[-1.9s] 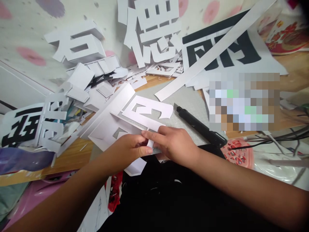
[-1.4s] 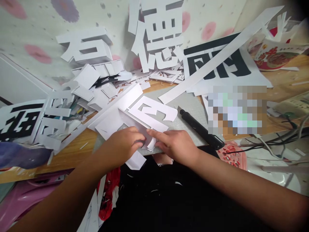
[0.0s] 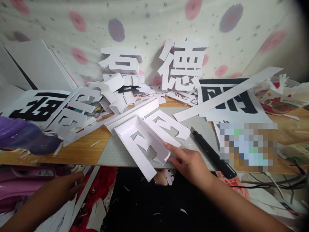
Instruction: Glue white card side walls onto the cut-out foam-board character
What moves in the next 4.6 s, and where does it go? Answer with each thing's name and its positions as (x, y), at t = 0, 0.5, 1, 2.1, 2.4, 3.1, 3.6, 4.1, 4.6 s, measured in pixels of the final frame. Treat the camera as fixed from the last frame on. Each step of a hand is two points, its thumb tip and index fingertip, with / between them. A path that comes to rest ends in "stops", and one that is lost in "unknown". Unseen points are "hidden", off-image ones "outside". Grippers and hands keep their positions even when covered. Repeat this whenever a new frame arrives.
white foam-board character with side walls: (145, 134) (144, 135) (151, 126) (155, 126) (153, 126) (152, 132) (152, 132) (152, 134) (153, 131)

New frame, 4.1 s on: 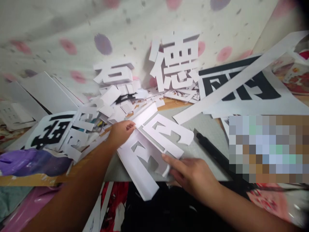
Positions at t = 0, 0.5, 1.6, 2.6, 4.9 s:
white foam-board character with side walls: (150, 145) (148, 141) (144, 143) (152, 147) (139, 137)
left hand: (134, 126)/(134, 126) (156, 172)/(167, 173) (118, 180)/(120, 161) (119, 143)/(114, 131) (102, 139)/(92, 136)
right hand: (174, 169)/(162, 156) (173, 169)/(163, 154) (161, 152)/(164, 157) (170, 155)/(175, 164) unknown

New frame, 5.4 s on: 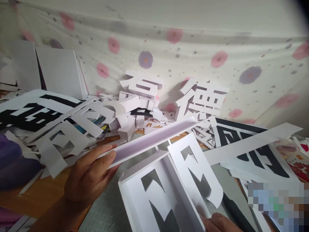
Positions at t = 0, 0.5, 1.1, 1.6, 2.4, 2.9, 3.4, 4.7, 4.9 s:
black utility knife: (238, 214) (238, 214) (238, 214) (238, 214) (238, 214) hidden hidden (246, 225) (251, 217)
long white card strip: (251, 143) (251, 143) (251, 143) (251, 143) (262, 146) (266, 148) stops
left hand: (118, 159)/(117, 153) (124, 158)/(130, 147) (125, 161)/(127, 146) (127, 159)/(127, 145) unknown

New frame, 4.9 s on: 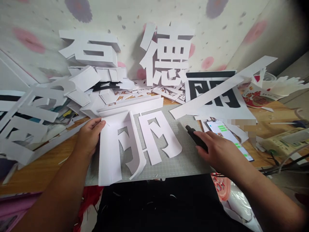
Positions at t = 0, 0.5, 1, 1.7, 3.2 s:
white foam-board character with side walls: (136, 137) (138, 138) (131, 140) (129, 140) (143, 144)
left hand: (107, 123)/(105, 121) (106, 122)/(108, 119) (108, 123)/(109, 120) (114, 157)/(115, 155) unknown
right hand: (199, 146)/(194, 133) (169, 160)/(163, 147) (133, 173)/(137, 175) (135, 170)/(138, 175) (178, 192)/(167, 182)

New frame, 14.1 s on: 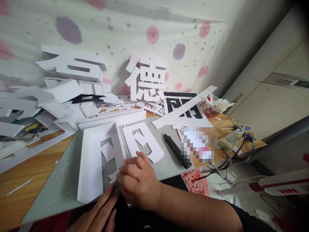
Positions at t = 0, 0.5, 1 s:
left hand: (109, 208)/(118, 193) (108, 217)/(119, 192) (106, 215)/(113, 193)
right hand: (118, 182)/(115, 178) (121, 187)/(113, 185) (123, 183)/(115, 184)

